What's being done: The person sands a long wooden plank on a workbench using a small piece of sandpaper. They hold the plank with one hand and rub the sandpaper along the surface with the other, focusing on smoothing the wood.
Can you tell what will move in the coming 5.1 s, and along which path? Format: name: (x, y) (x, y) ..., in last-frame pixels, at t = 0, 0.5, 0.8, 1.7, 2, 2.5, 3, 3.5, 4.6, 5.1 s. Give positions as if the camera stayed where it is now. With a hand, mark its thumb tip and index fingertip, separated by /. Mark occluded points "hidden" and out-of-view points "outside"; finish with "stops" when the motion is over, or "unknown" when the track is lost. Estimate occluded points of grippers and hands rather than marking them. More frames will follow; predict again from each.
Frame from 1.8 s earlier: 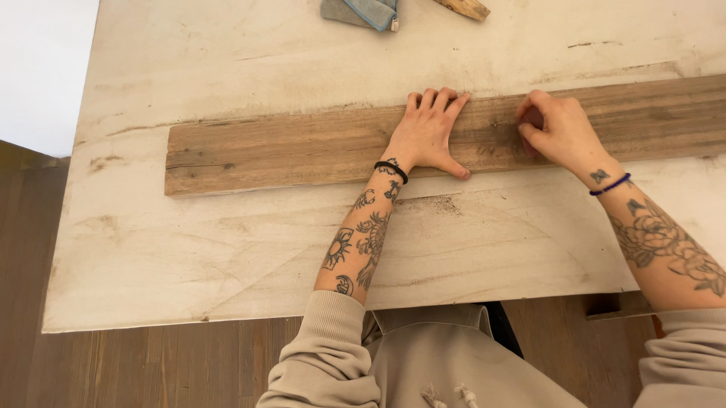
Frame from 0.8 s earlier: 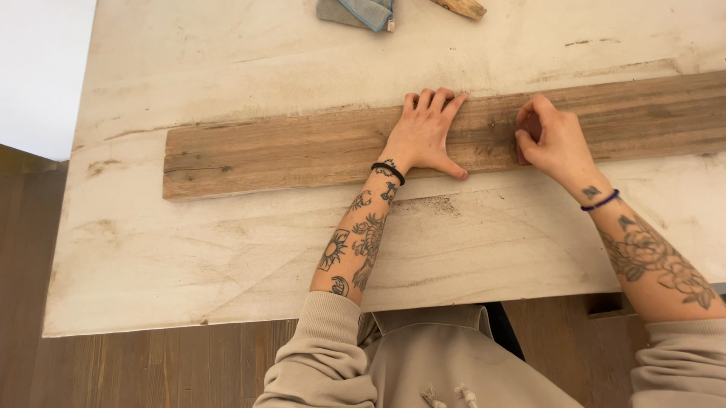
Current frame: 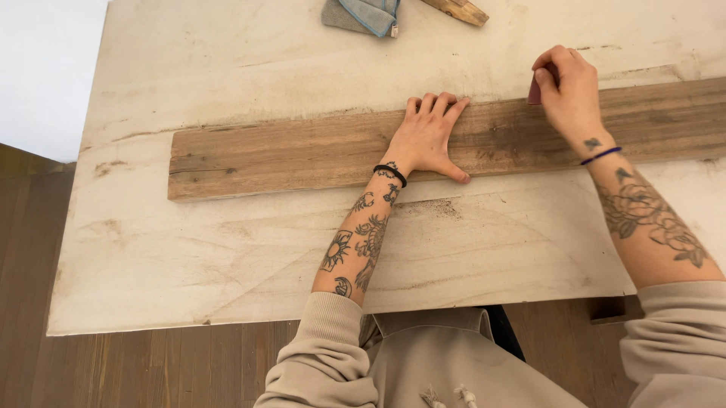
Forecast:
small maroon sandpaper: (540, 85) (523, 106) (521, 104) (523, 119) (535, 144) (525, 128) (531, 125) (510, 162) (534, 139) (521, 145)
right hand: (543, 72)/(537, 69) (520, 118)/(512, 104) (522, 119)/(510, 100) (518, 113)/(510, 108) (532, 152)/(521, 135) (519, 134)/(523, 113) (523, 132)/(537, 96) (518, 165)/(510, 159) (537, 136)/(533, 140) (524, 139)/(516, 143)

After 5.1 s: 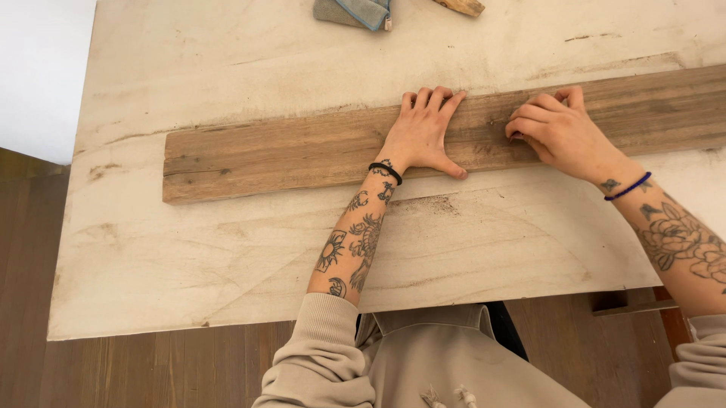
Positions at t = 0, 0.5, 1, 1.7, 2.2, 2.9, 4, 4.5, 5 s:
small maroon sandpaper: (517, 137) (518, 138) (546, 97) (517, 119) (518, 104) (517, 100) (498, 111) (500, 105) (507, 87)
right hand: (520, 131)/(512, 135) (521, 140)/(512, 137) (542, 94)/(550, 74) (508, 123)/(517, 104) (515, 107)/(519, 92) (520, 103)/(519, 87) (494, 113)/(499, 97) (499, 106)/(503, 91) (505, 94)/(508, 70)

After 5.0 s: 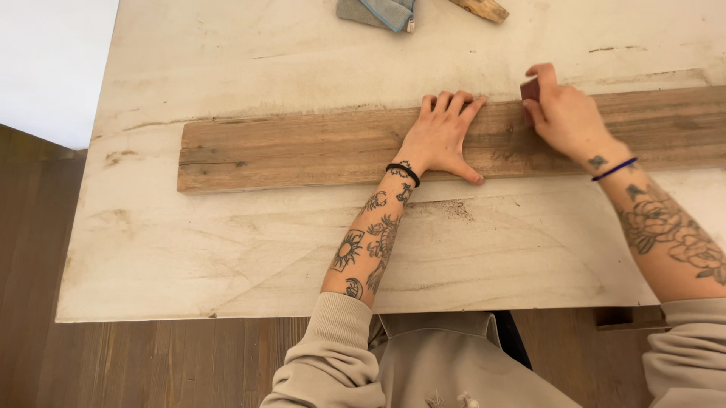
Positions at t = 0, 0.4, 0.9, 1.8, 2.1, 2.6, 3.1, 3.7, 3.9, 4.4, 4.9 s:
small maroon sandpaper: (530, 95) (514, 107) (520, 117) (519, 116) (576, 102) (519, 160) (501, 138) (498, 162) (490, 154) (486, 165) (440, 150)
left hand: (481, 185)/(484, 99) (481, 185)/(483, 100) (481, 186)/(484, 99) (482, 184)/(483, 100) (481, 185)/(483, 101) (514, 155)/(534, 135) (500, 134)/(508, 116) (473, 142)/(504, 138) (500, 193)/(488, 132) (498, 159)/(491, 150) (448, 176)/(430, 139)
right hand: (527, 102)/(532, 78) (515, 110)/(517, 107) (516, 125)/(517, 119) (515, 119)/(511, 115) (576, 107)/(579, 103) (526, 144)/(526, 136) (524, 174)/(537, 117) (515, 162)/(526, 147) (511, 155)/(522, 151) (488, 181)/(475, 178) (611, 137)/(627, 119)

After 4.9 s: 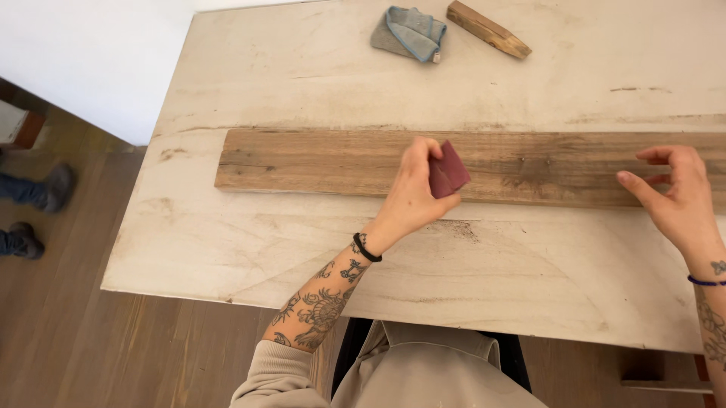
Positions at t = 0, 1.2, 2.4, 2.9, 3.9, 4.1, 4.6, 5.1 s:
small maroon sandpaper: (448, 171) (499, 166) (519, 187) (513, 190) (487, 168) (488, 174) (516, 157) (497, 152)
left hand: (454, 195)/(439, 160) (496, 187)/(496, 160) (516, 194)/(510, 199) (527, 189)/(536, 156) (488, 188)/(486, 177) (491, 188)/(489, 181) (521, 168)/(514, 167) (497, 160)/(496, 159)
right hand: (625, 173)/(643, 157) (553, 208)/(578, 165) (523, 187)/(529, 196) (531, 177)/(543, 189) (581, 158)/(587, 134) (564, 209)/(580, 127) (551, 215)/(578, 127) (550, 218)/(578, 125)

